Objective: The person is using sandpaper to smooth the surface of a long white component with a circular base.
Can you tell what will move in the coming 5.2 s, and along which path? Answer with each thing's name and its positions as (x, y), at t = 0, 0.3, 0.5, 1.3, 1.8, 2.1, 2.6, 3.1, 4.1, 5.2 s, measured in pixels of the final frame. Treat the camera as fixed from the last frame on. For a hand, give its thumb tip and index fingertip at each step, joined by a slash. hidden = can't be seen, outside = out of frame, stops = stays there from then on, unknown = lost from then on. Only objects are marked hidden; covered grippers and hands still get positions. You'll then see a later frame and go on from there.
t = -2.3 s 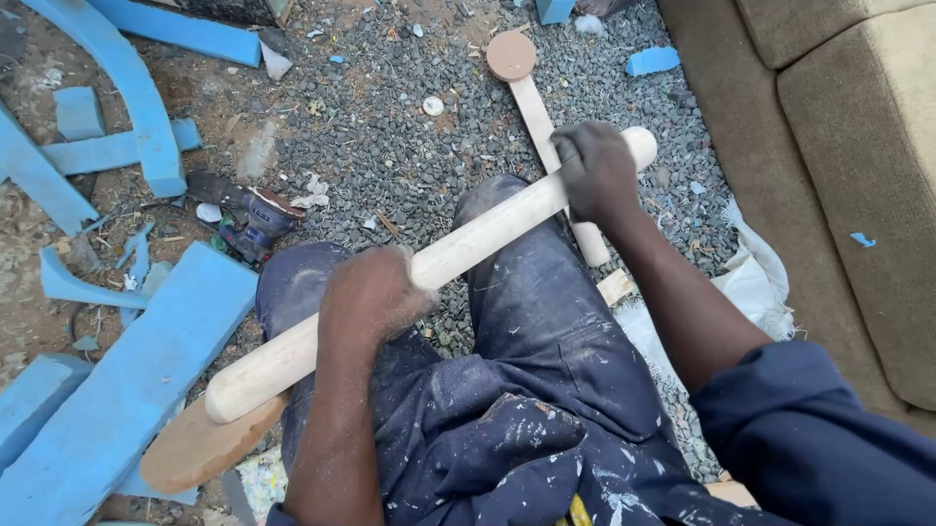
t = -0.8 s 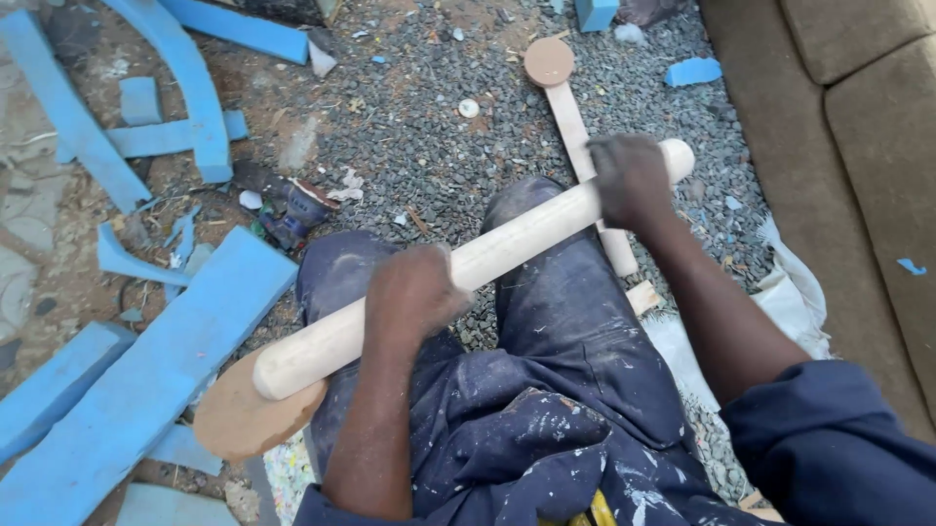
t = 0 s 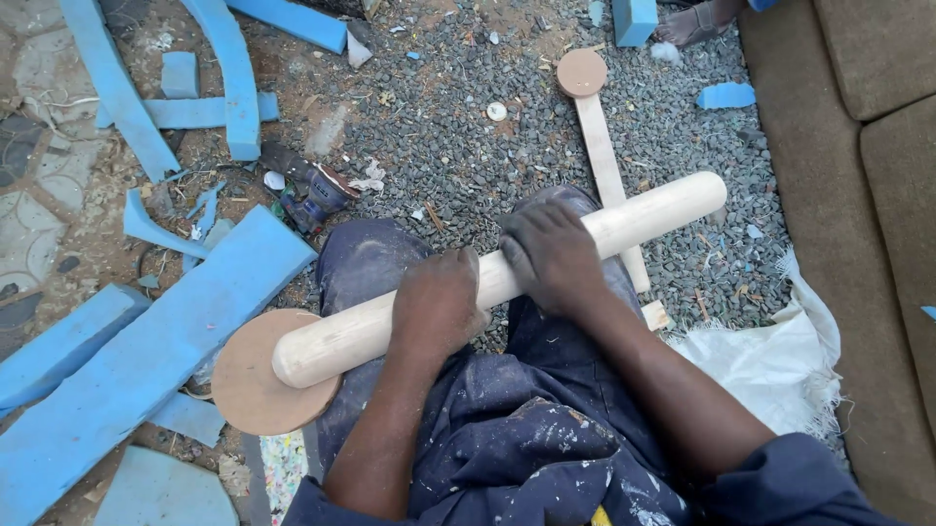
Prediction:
long white wooden piece with round base: (490, 281) (489, 280) (493, 283) (497, 258) (511, 256) (523, 271) (516, 277) (515, 277) (509, 277) (501, 269)
dark gray sandpaper: (519, 234) (612, 206) (460, 259) (609, 213) (576, 217) (447, 262) (435, 266) (424, 262) (485, 278) (526, 250)
left hand: (473, 307)/(460, 271) (446, 306)/(450, 276) (438, 280)/(432, 270) (473, 282)/(449, 247) (399, 242)/(390, 271) (409, 269)/(404, 293) (418, 288)/(410, 298) (417, 299)/(408, 298) (401, 285)/(400, 288) (253, 266)/(242, 280)
right hand: (497, 238)/(501, 226) (599, 184)/(604, 168) (451, 263)/(447, 253) (593, 180)/(593, 172) (565, 207)/(561, 201) (449, 255)/(444, 245) (426, 272)/(423, 251) (416, 265)/(410, 234) (481, 291)/(467, 256) (491, 298)/(505, 229)

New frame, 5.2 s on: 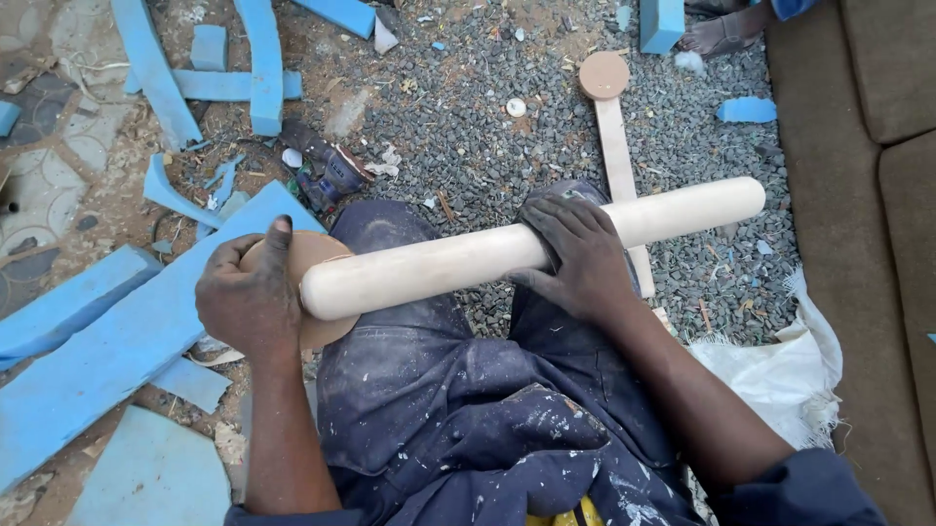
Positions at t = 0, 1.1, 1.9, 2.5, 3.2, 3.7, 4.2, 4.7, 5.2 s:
long white wooden piece with round base: (515, 250) (558, 233) (557, 235) (557, 232) (546, 231) (537, 221) (541, 219) (519, 222) (517, 223)
dark gray sandpaper: (541, 234) (444, 237) (446, 244) (469, 237) (552, 220) (566, 205) (602, 202) (579, 205) (543, 213)
left hand: (273, 224)/(262, 239) (324, 210)/(306, 203) (386, 175)/(375, 146) (349, 180)/(350, 203) (340, 170)/(347, 199) (344, 170)/(337, 178) (356, 174)/(343, 183) (369, 189)/(369, 212) (378, 190)/(382, 203)
right hand: (502, 278)/(522, 211) (441, 291)/(432, 219) (444, 293)/(431, 225) (453, 293)/(447, 214) (526, 263)/(543, 193) (549, 252)/(553, 178) (597, 202)/(592, 171) (565, 234)/(569, 177) (524, 243)/(522, 185)

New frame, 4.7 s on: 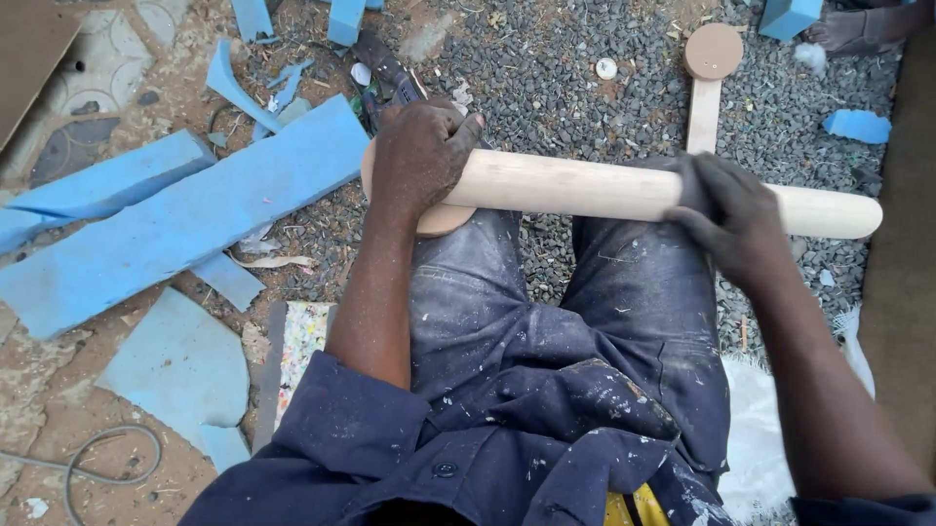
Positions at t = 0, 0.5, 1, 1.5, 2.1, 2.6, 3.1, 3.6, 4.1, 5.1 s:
long white wooden piece with round base: (626, 191) (625, 192) (637, 196) (643, 233) (626, 247) (635, 246) (652, 240) (671, 227) (648, 218) (650, 198)
dark gray sandpaper: (696, 187) (656, 187) (555, 168) (574, 202) (634, 229) (567, 179) (515, 138) (657, 194) (713, 191) (543, 165)
left hand: (476, 121)/(466, 146) (486, 124)/(482, 140) (498, 135)/(477, 127) (363, 136)/(409, 170) (357, 53)/(400, 129) (383, 33)/(425, 101) (412, 10)/(442, 67) (419, 11)/(446, 63) (398, 69)/(410, 134) (479, 127)/(466, 136)
right hand: (670, 216)/(693, 154) (625, 215)/(640, 152) (529, 198)/(536, 132) (556, 192)/(584, 181) (634, 262)/(624, 176) (552, 163)/(542, 126) (511, 137)/(536, 97) (648, 175)/(653, 144) (717, 187)/(732, 160) (535, 165)/(539, 126)

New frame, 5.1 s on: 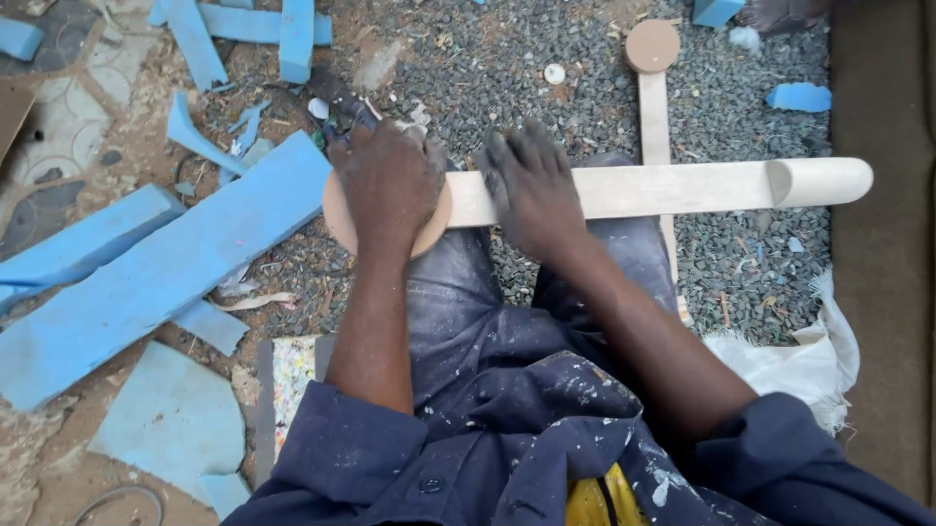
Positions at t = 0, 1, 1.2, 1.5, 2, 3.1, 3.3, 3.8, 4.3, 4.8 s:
dark gray sandpaper: (497, 172) (475, 181) (471, 179) (473, 182) (470, 189) (468, 192) (477, 213) (469, 187) (469, 184) (492, 210)
left hand: (429, 144)/(420, 154) (417, 146)/(409, 154) (417, 151)/(413, 158) (422, 137)/(418, 157) (380, 116)/(381, 137) (385, 123)/(388, 159) (386, 125)/(392, 157) (396, 137)/(395, 164) (414, 144)/(396, 167) (441, 137)/(418, 170)
right hand: (489, 174)/(489, 136) (466, 146)/(478, 148) (463, 154)/(474, 144) (462, 151)/(468, 139) (458, 160)/(467, 151) (451, 160)/(468, 148) (466, 182)/(481, 175) (457, 150)/(466, 130) (463, 156)/(472, 140) (482, 183)/(491, 166)

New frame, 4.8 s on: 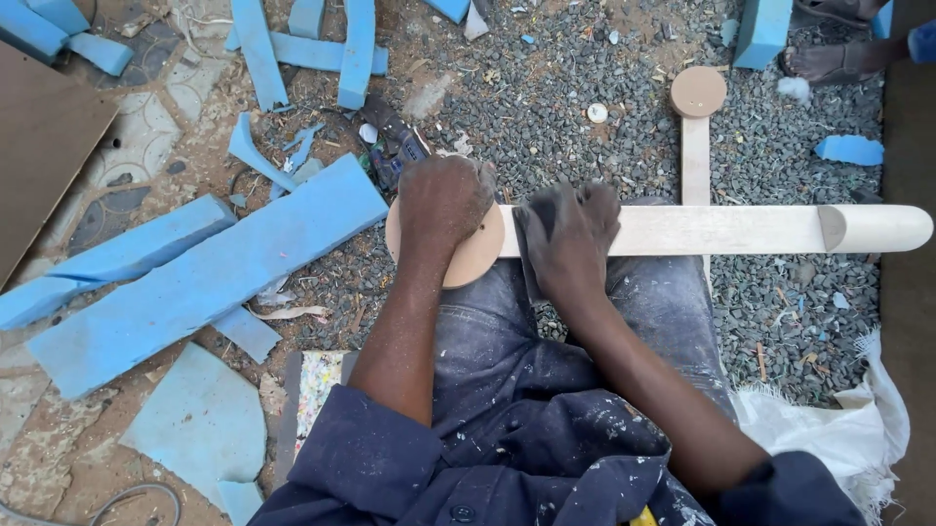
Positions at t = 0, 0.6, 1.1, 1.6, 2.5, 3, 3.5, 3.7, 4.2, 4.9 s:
long white wooden piece with round base: (661, 229) (666, 232) (656, 230) (650, 230) (656, 229) (653, 231) (654, 233) (649, 223) (651, 225) (631, 230)
dark gray sandpaper: (534, 237) (532, 216) (529, 205) (522, 197) (525, 199) (531, 213) (547, 217) (689, 204) (653, 211) (655, 219)
left hand: (490, 166)/(465, 194) (488, 177)/(476, 194) (484, 179)/(476, 189) (479, 183)/(467, 194) (481, 179)/(469, 191) (480, 183)/(470, 198) (478, 180)/(466, 199) (473, 177)/(465, 194) (473, 179)/(461, 193) (469, 172)/(460, 204)
right hand: (526, 211)/(537, 195) (527, 188)/(539, 178) (527, 174)/(542, 167) (520, 163)/(535, 152) (526, 158)/(539, 153) (534, 176)/(544, 172) (549, 195)/(564, 185) (684, 166)/(707, 163) (651, 179)/(668, 179) (649, 202)/(642, 190)

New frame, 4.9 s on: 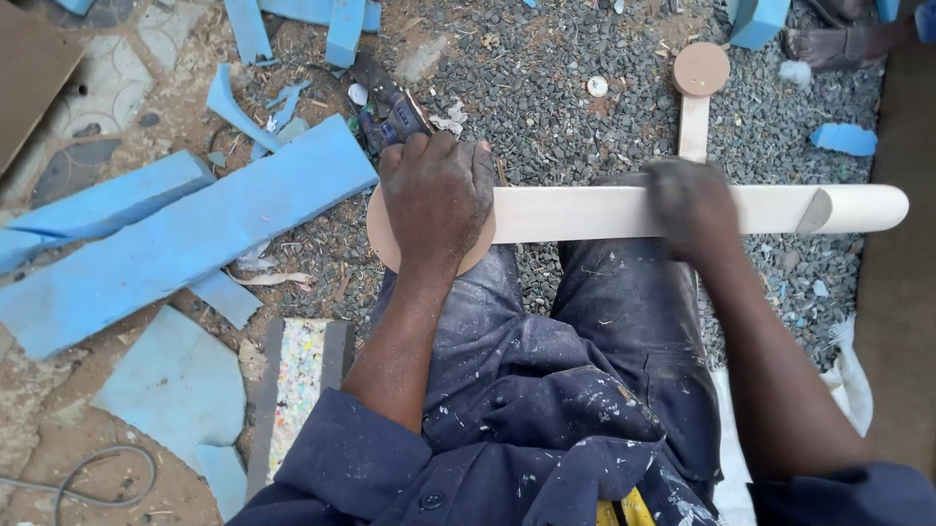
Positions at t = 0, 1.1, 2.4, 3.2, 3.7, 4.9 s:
dark gray sandpaper: (661, 202) (548, 202) (748, 221) (752, 208) stops
left hand: (478, 139)/(465, 174) (487, 146)/(477, 167) (584, 249)/(558, 190) (592, 203)/(563, 178) (559, 170)/(537, 141) (603, 242)/(560, 185)
right hand: (657, 184)/(650, 171) (542, 209)/(543, 170) (717, 271)/(750, 198) (760, 251)/(750, 189) (752, 242)/(751, 181) (726, 256)/(746, 190)

